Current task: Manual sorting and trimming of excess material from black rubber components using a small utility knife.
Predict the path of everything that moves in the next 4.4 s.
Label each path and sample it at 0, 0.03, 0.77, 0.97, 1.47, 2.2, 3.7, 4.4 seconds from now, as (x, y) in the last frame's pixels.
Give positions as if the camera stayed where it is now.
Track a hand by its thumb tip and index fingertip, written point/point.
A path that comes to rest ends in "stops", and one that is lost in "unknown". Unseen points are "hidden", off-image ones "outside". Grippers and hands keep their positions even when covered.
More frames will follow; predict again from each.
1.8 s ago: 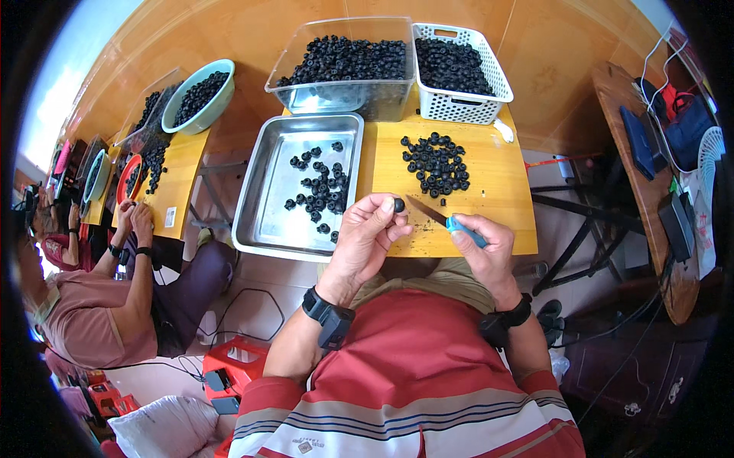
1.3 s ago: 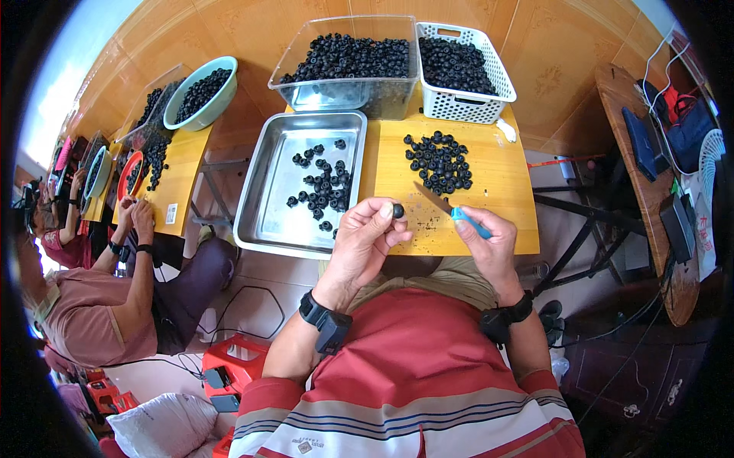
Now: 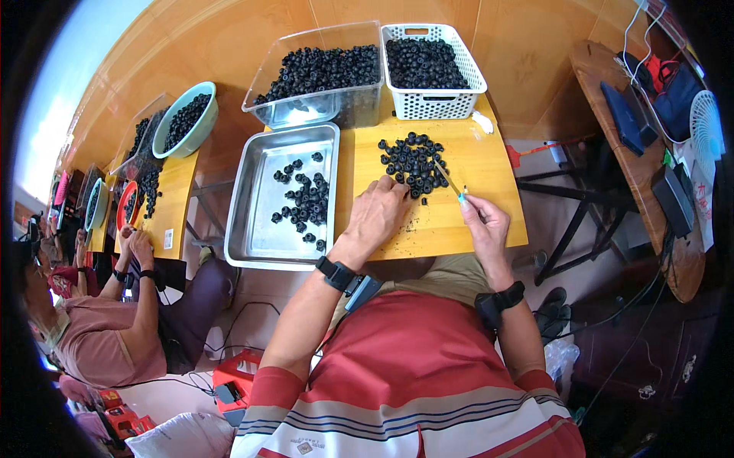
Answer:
small knife with blue handle: (460, 196) (460, 196) (458, 197) (459, 197) (456, 196) (419, 210) (421, 203) (421, 186)
small black rubber component: hidden hidden (403, 197) (401, 197) (397, 198) (395, 203) (403, 217) (401, 213)
left hand: (407, 202)/(403, 191) (407, 203)/(403, 192) (399, 205)/(401, 195) (399, 204)/(401, 192) (389, 199)/(395, 193) (385, 205)/(391, 198) (389, 216)/(393, 212) (385, 217)/(395, 208)
right hand: (464, 204)/(463, 198) (464, 204)/(463, 198) (461, 205)/(461, 199) (461, 205)/(461, 199) (459, 205)/(458, 199) (425, 220)/(424, 210) (410, 218)/(411, 208) (411, 209)/(402, 213)

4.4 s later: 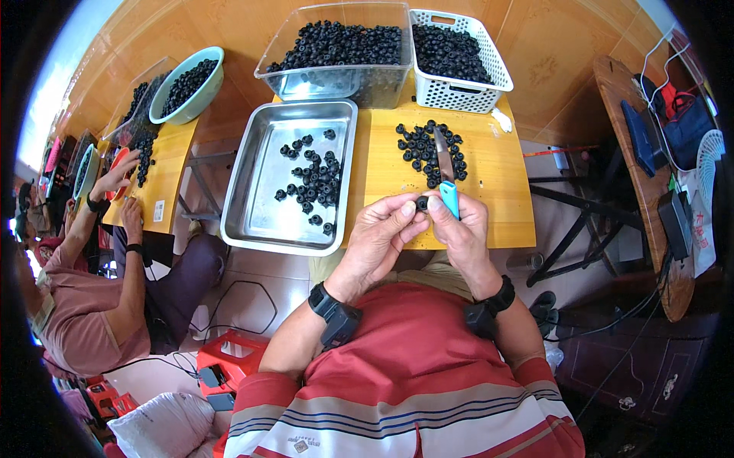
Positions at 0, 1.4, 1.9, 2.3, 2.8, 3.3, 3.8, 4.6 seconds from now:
small knife with blue handle: (446, 177) (439, 191) (426, 211) (431, 210) (432, 196) (442, 187) (436, 190) (491, 175)
small black rubber component: (422, 203) (414, 209) (415, 216) (417, 218) (416, 206) (417, 204) (418, 209) (418, 215)
left hand: (405, 206)/(415, 197) (398, 210)/(405, 202) (402, 212)/(409, 207) (403, 212)/(407, 216) (403, 209)/(410, 201) (409, 216)/(411, 201) (419, 221)/(414, 206) (418, 224)/(416, 210)
right hand: (434, 200)/(422, 203) (423, 207)/(422, 206) (413, 224)/(414, 206) (413, 227)/(413, 206) (417, 214)/(413, 198) (429, 208)/(414, 210) (433, 205)/(414, 212) (492, 191)/(499, 176)

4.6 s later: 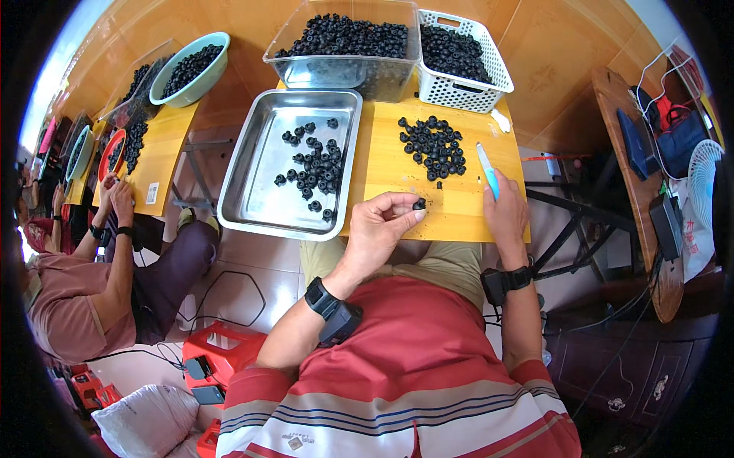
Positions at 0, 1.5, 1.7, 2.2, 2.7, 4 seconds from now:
small black rubber component: (419, 205) (433, 266) (431, 258) (424, 254) (417, 249) hidden
left hand: (419, 214)/(416, 200) (434, 274)/(438, 261) (432, 267)/(436, 252) (426, 265)/(431, 252) (415, 261)/(416, 245) (321, 175)/(315, 167)
right hand: (489, 188)/(496, 174) (435, 266)/(421, 271) (434, 256)/(418, 262) (427, 255)/(417, 261) (421, 252)/(407, 256) (434, 239)/(425, 234)

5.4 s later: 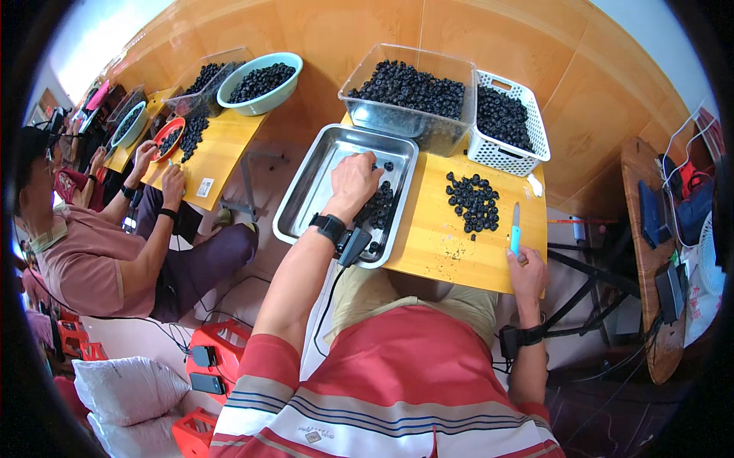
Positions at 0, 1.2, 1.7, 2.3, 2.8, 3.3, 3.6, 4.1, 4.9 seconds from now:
small black rubber component: (374, 167) (370, 174) (376, 185) (363, 188) hidden hidden hidden hidden hidden
left hand: (380, 171)/(372, 164) (375, 180)/(371, 169) (375, 188)/(377, 179) (363, 192)/(364, 186) (398, 197)/(399, 186) (464, 238)/(468, 227) (460, 235)/(460, 228) (457, 232)/(459, 223) (448, 239)/(450, 232)

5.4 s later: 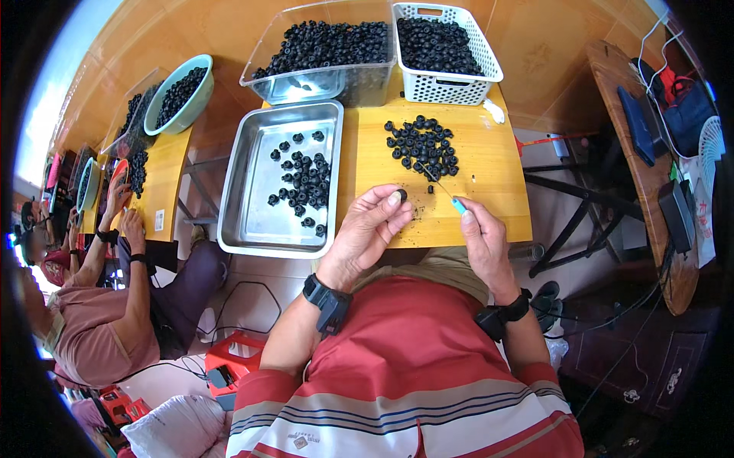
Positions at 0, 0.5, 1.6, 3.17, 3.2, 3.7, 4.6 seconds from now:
small knife with blue handle: (454, 200) (431, 218) (437, 209) (477, 184) (478, 184) (477, 188) hidden
small black rubber component: (400, 195) (400, 198) (403, 216) hidden hidden hidden hidden
left hand: (393, 199)/(397, 190) (389, 203)/(394, 192) (391, 218)/(398, 207) (374, 180)/(377, 167) (386, 180)/(391, 167) (403, 179)/(403, 171) (392, 187)/(395, 177)
right hand: (463, 213)/(459, 201) (437, 231)/(439, 214) (440, 228)/(441, 213) (482, 195)/(478, 188) stops

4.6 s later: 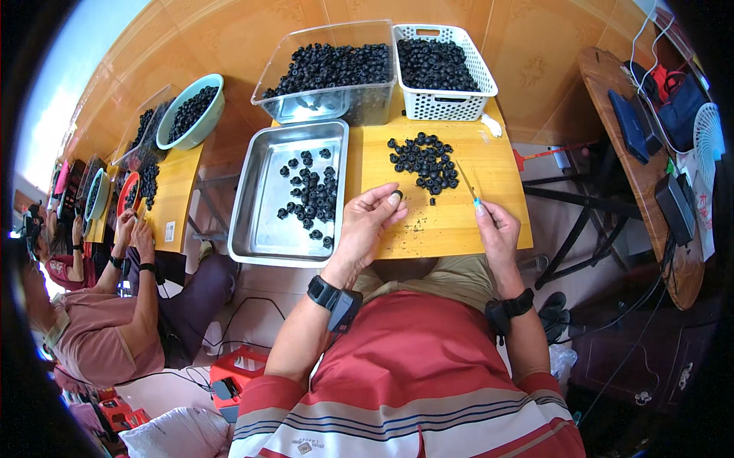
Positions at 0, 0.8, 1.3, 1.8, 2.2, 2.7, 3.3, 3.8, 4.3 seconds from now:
small knife with blue handle: hidden (433, 225) (431, 229) (442, 212) (467, 194) (480, 188) (476, 193) (476, 193) (458, 202)
small black rubber component: (398, 195) (402, 209) (400, 210) (389, 226) (336, 207) hidden hidden hidden hidden
small black rubber component: hidden hidden hidden hidden hidden hidden hidden (395, 164) (400, 184)
left hand: (395, 199)/(397, 190) (392, 208)/(398, 202) (390, 213)/(397, 207) (380, 224)/(388, 217) (331, 211)/(332, 203) (370, 179)/(366, 168) (389, 165)/(393, 156) (393, 170)/(393, 164) (394, 187)/(397, 180)

